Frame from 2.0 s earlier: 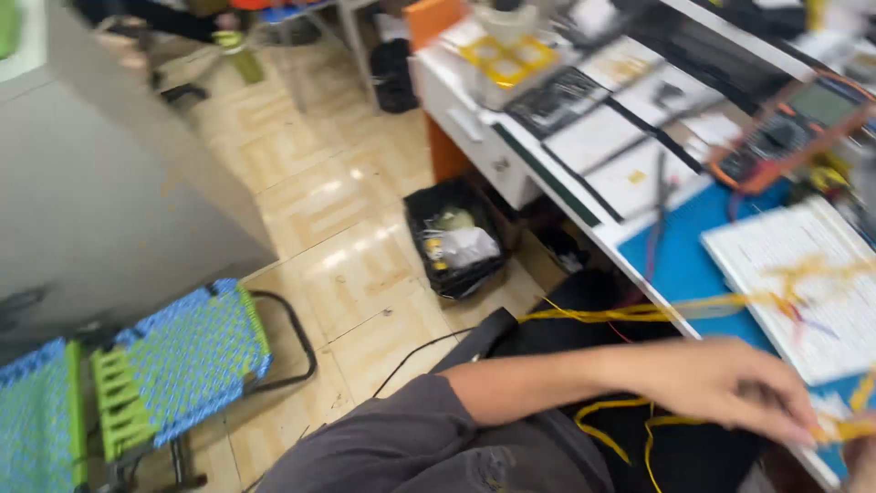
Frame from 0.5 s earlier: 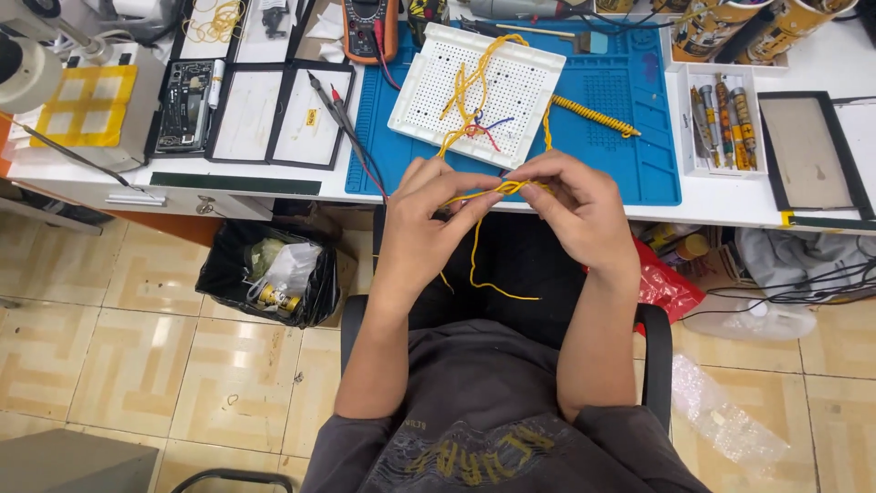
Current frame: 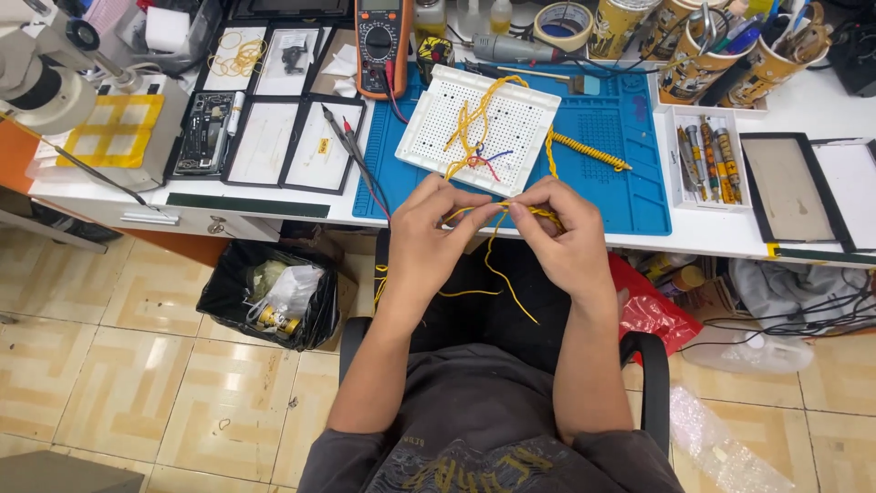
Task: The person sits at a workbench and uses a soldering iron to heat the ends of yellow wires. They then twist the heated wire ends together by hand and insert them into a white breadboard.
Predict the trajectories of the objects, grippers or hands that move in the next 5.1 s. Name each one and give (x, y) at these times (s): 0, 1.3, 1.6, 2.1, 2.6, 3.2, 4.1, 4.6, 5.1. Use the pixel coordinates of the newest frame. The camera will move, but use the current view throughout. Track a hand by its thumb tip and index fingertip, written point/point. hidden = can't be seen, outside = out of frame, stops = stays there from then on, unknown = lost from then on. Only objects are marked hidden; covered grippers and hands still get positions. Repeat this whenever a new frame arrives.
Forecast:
bundle of yellow wires: (501, 205) (504, 219) (509, 228) (513, 221) (516, 225) (504, 216) (509, 214) (496, 216) (491, 213)
left hand: (495, 208)/(488, 201) (494, 230)/(496, 215) (495, 240)/(508, 227) (491, 239)/(501, 230) (480, 265)/(481, 227) (490, 225)/(497, 228) (494, 231)/(504, 217) (502, 223)/(496, 231) (484, 221)/(479, 229)
right hand: (510, 204)/(507, 208) (520, 205)/(513, 210) (530, 195)/(518, 207) (554, 180)/(540, 196) (548, 185)/(532, 202) (549, 201)/(539, 178) (528, 203)/(512, 198) (506, 214)/(497, 208) (501, 215)/(496, 197)

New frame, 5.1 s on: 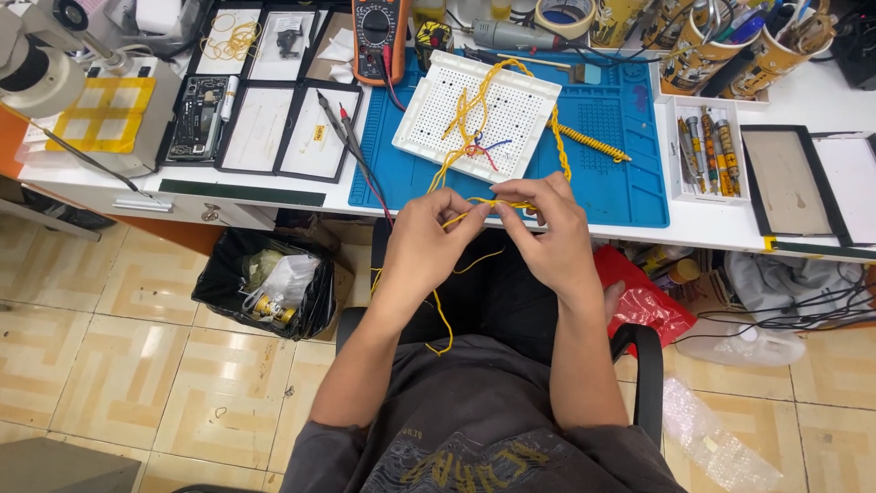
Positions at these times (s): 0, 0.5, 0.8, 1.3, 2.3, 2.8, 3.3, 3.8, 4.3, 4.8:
left hand: (483, 211)/(477, 220) (486, 210)/(486, 222) (492, 215)/(496, 229) (494, 224)/(504, 218) (498, 267)/(520, 250) (427, 169)/(431, 155) (488, 206)/(484, 199) (481, 217)/(480, 210) (474, 208)/(466, 210) (469, 193)/(471, 192)
right hand: (500, 205)/(495, 188) (501, 198)/(493, 186) (506, 196)/(497, 186) (519, 193)/(507, 191) (523, 193)/(504, 194) (517, 201)/(504, 195) (520, 194)/(508, 195) (501, 201)/(496, 196) (485, 209)/(481, 206) (488, 201)/(486, 197)

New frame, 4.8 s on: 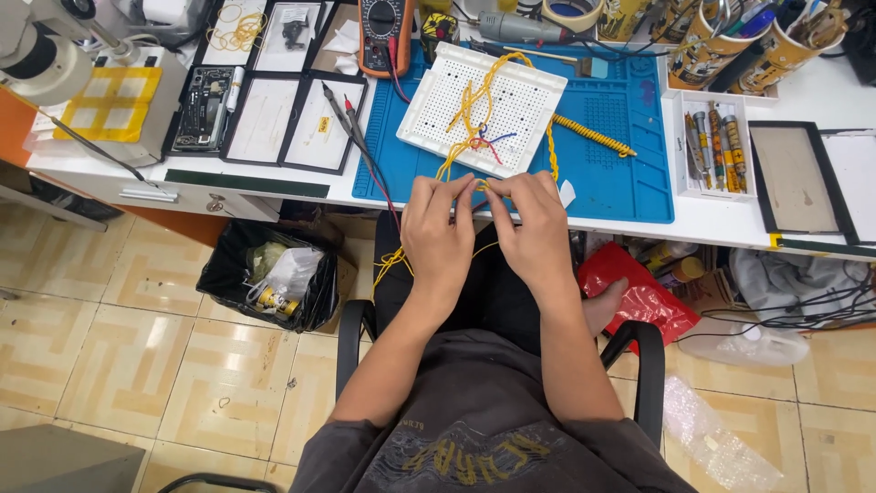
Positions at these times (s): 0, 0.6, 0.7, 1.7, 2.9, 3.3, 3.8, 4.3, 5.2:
bundle of yellow wires: (479, 186) (487, 196) (485, 198) (495, 206) (487, 202) (493, 202) (492, 198) (492, 120) (488, 38)
left hand: (470, 185)/(472, 183) (483, 210)/(485, 208) (482, 214)/(483, 211) (459, 207)/(466, 200) (506, 229)/(518, 208) (512, 236)/(523, 216) (498, 232)/(506, 214) (498, 379)/(523, 361) outside
right hand: (489, 193)/(488, 189) (504, 188)/(496, 185) (501, 192)/(492, 190) (527, 200)/(523, 191) (517, 191)/(503, 185) (522, 189)/(509, 186) (521, 182)/(507, 178) (565, 13)/(550, 19) (530, 0)/outside

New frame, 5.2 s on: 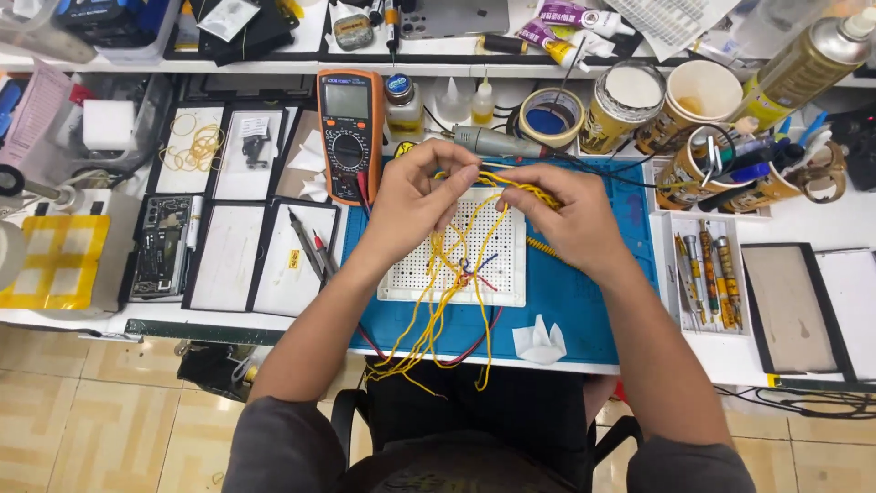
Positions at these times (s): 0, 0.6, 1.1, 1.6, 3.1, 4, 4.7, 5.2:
bundle of yellow wires: (465, 226) (465, 242) (458, 236) (462, 232) (484, 243) (462, 237) (467, 238) (473, 237)
left hand: (478, 170)/(480, 158) (487, 183)/(496, 178) (486, 194)/(486, 186) (477, 181)/(484, 171) (482, 201)/(498, 197) (494, 200)/(496, 172) (482, 192)/(490, 188) (486, 208)/(490, 202)
right hand: (508, 184)/(501, 166) (512, 186)/(499, 187) (499, 193)/(494, 165) (509, 180)/(497, 158) (533, 181)/(518, 174) (518, 168)/(507, 151) (507, 179)/(500, 178) (508, 183)/(499, 194)

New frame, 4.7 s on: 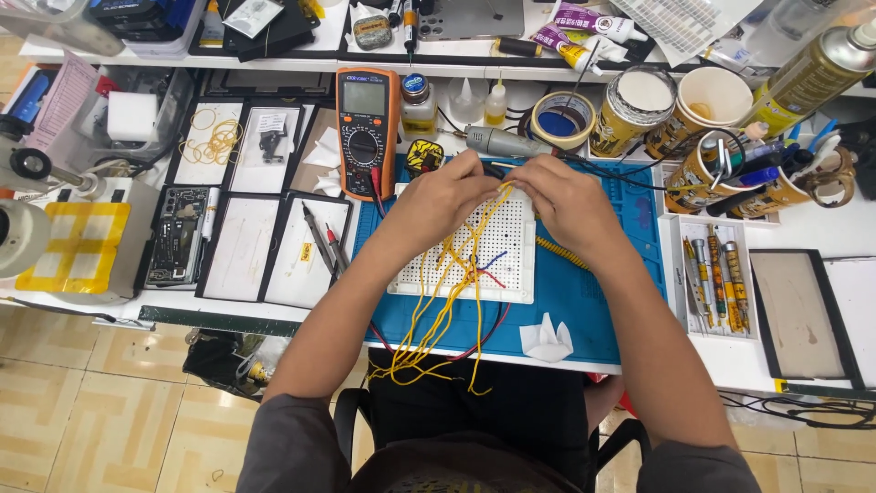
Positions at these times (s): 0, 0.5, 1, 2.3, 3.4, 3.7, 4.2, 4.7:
left hand: (493, 190)/(500, 186) (496, 206)/(501, 199) (496, 219)/(487, 216) (502, 193)/(515, 194) (495, 198)/(509, 165) (498, 198)/(509, 178) (500, 194)/(506, 187) (498, 192)/(491, 195)
right hand: (517, 179)/(510, 178) (518, 182)/(509, 193) (523, 178)/(513, 184) (537, 166)/(525, 171) (536, 165)/(519, 143) (527, 168)/(519, 150) (523, 169)/(516, 162) (509, 177)/(503, 168)

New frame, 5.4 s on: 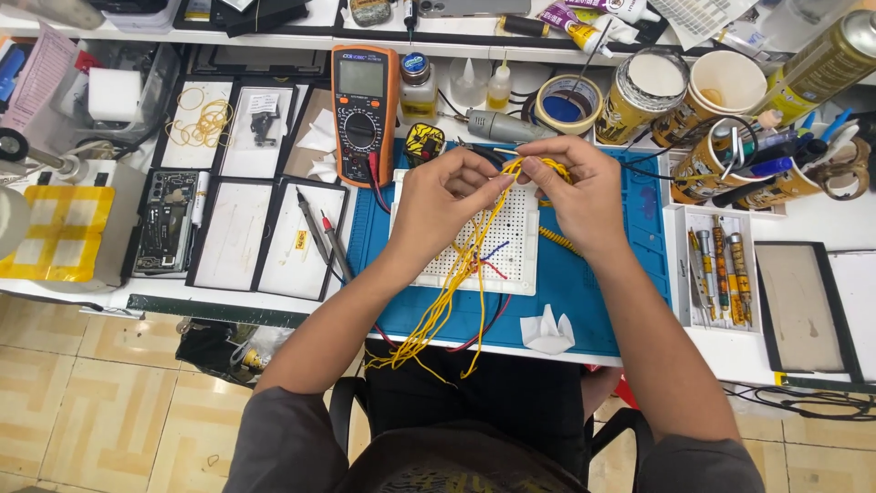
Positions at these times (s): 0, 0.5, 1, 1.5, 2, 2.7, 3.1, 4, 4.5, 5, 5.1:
bundle of yellow wires: (482, 226) (469, 224) (483, 231) (490, 243) (479, 235) (480, 234) (485, 230) (494, 225) (495, 224) (488, 225) (486, 223)
left hand: (510, 184)/(496, 176) (490, 183)/(491, 156) (497, 188)/(501, 172) (510, 198)/(522, 196) (504, 185)/(515, 199) (498, 199)/(496, 214) (498, 186)/(511, 193) (488, 184)/(513, 182) (470, 205)/(499, 194) (427, 162)/(443, 152) (427, 138)/(431, 126)
right hand: (526, 161)/(523, 148) (518, 174)/(515, 158) (524, 173)/(512, 168) (525, 191)/(519, 202) (514, 183)/(512, 206) (509, 205)/(501, 208) (527, 178)/(511, 183) (542, 160)/(528, 167) (548, 160)/(530, 161) (560, 143)/(529, 147) (559, 142)/(523, 134)

